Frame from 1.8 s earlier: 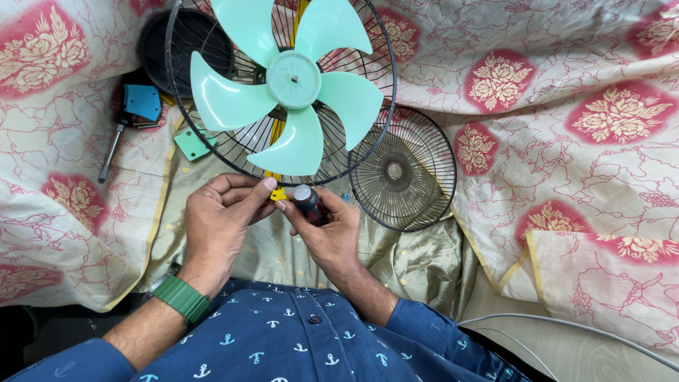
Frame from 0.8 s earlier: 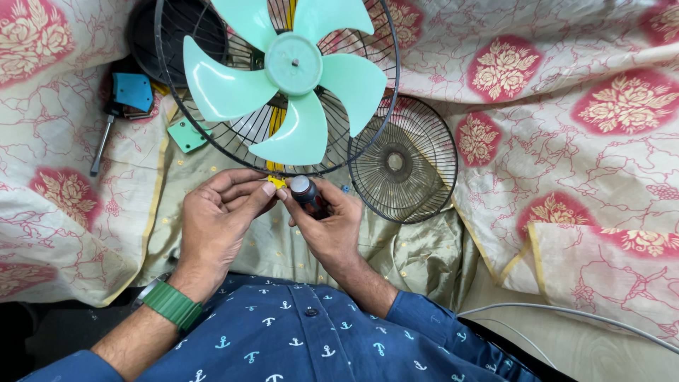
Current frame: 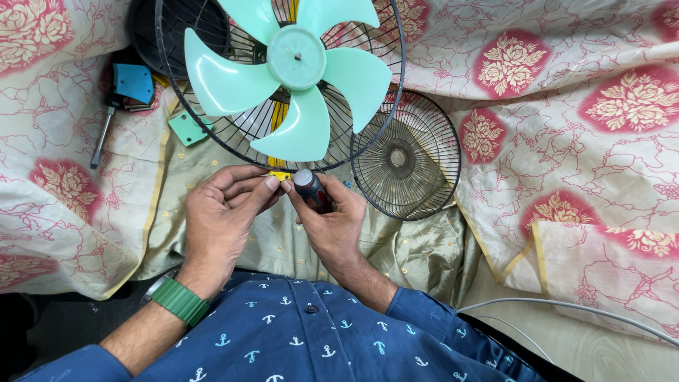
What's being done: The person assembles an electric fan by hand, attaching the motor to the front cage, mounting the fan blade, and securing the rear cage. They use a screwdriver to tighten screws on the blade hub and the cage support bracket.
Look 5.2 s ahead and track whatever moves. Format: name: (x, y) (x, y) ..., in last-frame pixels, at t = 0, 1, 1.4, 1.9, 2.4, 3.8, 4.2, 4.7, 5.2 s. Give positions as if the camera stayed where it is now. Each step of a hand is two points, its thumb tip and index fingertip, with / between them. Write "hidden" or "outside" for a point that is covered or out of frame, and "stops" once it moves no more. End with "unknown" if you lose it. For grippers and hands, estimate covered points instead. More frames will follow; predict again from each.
red and black screwdriver: (312, 192) (322, 196) (327, 197) (366, 192) (336, 194) (340, 190) (358, 200) (324, 179) (319, 180)
small yellow plastic bracket: (280, 176) (285, 182) (291, 185) (292, 186) (281, 175) (290, 182) stops
left hand: (269, 183)/(268, 172) (274, 182)/(268, 178) (285, 186)/(278, 163) (284, 182)/(300, 182) (274, 174)/(289, 174) (284, 182)/(294, 179) (286, 185)/(294, 183) stops
right hand: (287, 188)/(297, 183) (293, 189)/(292, 187) (298, 195)/(299, 192) (349, 193)/(347, 192) (328, 198)/(333, 193) (332, 193)/(341, 189) (347, 196)/(347, 195) (316, 174)/(325, 173) (315, 180)/(321, 174)

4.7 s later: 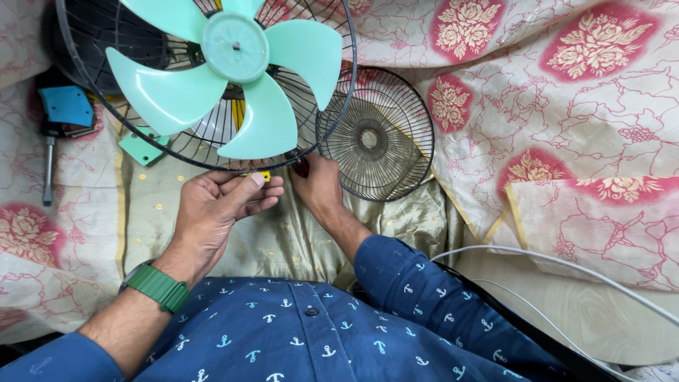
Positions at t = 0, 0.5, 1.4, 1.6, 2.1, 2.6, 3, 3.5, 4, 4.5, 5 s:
red and black screwdriver: (301, 168) (297, 170) (307, 165) (305, 160) (310, 153) (360, 122) (387, 122) (375, 127) (307, 159) (299, 160) (296, 160)
small metal screw: hidden hidden hidden hidden hidden hidden hidden (337, 92) (269, 137) (263, 164) (259, 171)
right hand: (293, 164)/(302, 162) (293, 171)/(298, 164) (299, 135)/(300, 143) (296, 130)/(293, 137) (298, 126)/(301, 132) (335, 103)/(341, 103) (359, 104)/(367, 96) (343, 106)/(346, 96) (276, 152)/(275, 141) (271, 164)/(270, 157) (267, 170)/(268, 163)

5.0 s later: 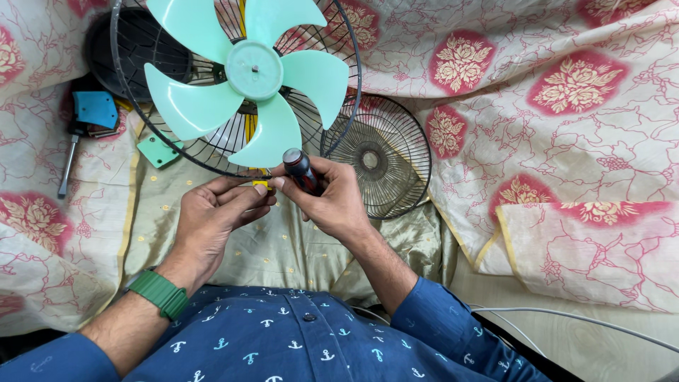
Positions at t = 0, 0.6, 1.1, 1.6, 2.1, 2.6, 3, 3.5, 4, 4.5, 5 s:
red and black screwdriver: (304, 175) (308, 173) (304, 177) (296, 180) (296, 181) (298, 179) (299, 194) (296, 189) (333, 156) (333, 161) (344, 166)
left hand: (257, 190)/(264, 180) (257, 188)/(261, 181) (259, 186)/(260, 178) (261, 188)/(260, 179) (257, 181)/(262, 181) (259, 179)/(263, 181) (261, 180)/(271, 183) (263, 178)/(272, 182) (257, 173)/(266, 181) (247, 169)/(263, 176) (254, 179)/(267, 175)
right hand: (276, 182)/(278, 176) (278, 181)/(278, 177) (277, 189)/(275, 184) (272, 190)/(273, 186) (274, 187)/(275, 183) (272, 187)/(274, 180) (280, 197)/(285, 179) (277, 199)/(280, 174) (316, 169)/(317, 139) (307, 169)/(331, 124) (330, 176)/(396, 134)

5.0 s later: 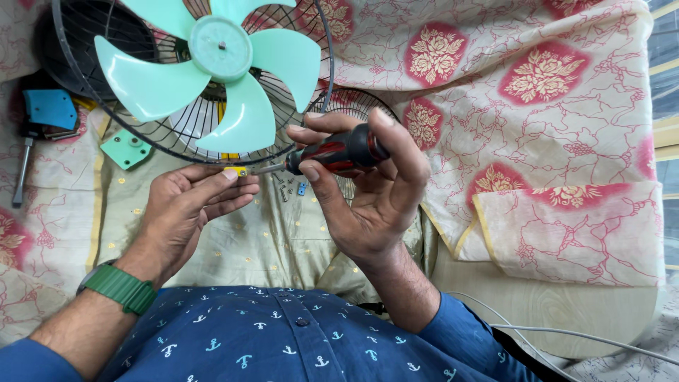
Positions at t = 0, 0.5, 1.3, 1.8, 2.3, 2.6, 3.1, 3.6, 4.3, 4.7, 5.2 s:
red and black screwdriver: (324, 157) (311, 173) (301, 177) (288, 186) (290, 174) (291, 163) (286, 174) (290, 170) (288, 172) (292, 174) (294, 178)
small yellow plastic bracket: (237, 171) (241, 171) (242, 172) (243, 171) (242, 169) (243, 171) (246, 172) stops
right hand: (309, 168)/(378, 123) (293, 184)/(354, 156) (283, 189)/(334, 158) (285, 203)/(316, 161) (292, 189)/(315, 159) (276, 172)/(296, 150) (280, 179)/(312, 151) (284, 179)/(307, 150) (268, 189)/(306, 154) (294, 186)/(310, 153) (297, 206)/(315, 169)

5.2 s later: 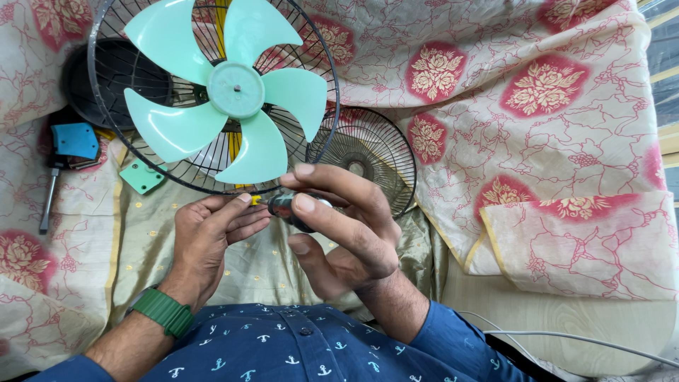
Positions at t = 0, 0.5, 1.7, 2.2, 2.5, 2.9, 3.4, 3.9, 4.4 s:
right hand: (291, 232)/(304, 198) (280, 215)/(311, 190) (275, 214)/(300, 193) (273, 209)/(299, 191) (287, 211)/(306, 194) (291, 215)/(313, 192) (298, 221)/(334, 198) (302, 221)/(333, 190) (281, 224)/(306, 202)

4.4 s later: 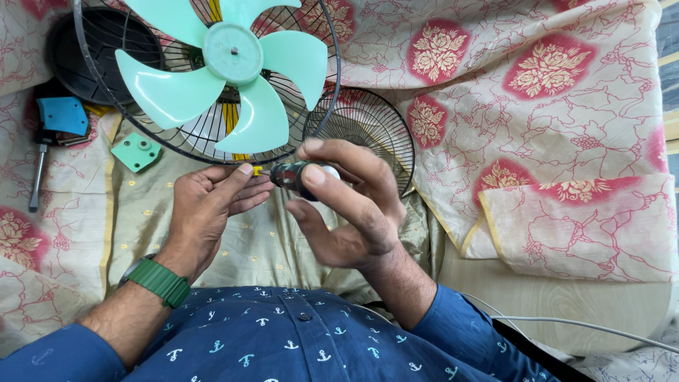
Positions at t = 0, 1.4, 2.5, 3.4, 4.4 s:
right hand: (288, 198)/(316, 173) (274, 186)/(298, 169) (274, 190)/(306, 171) (291, 191)/(298, 176) (271, 200)/(283, 181)

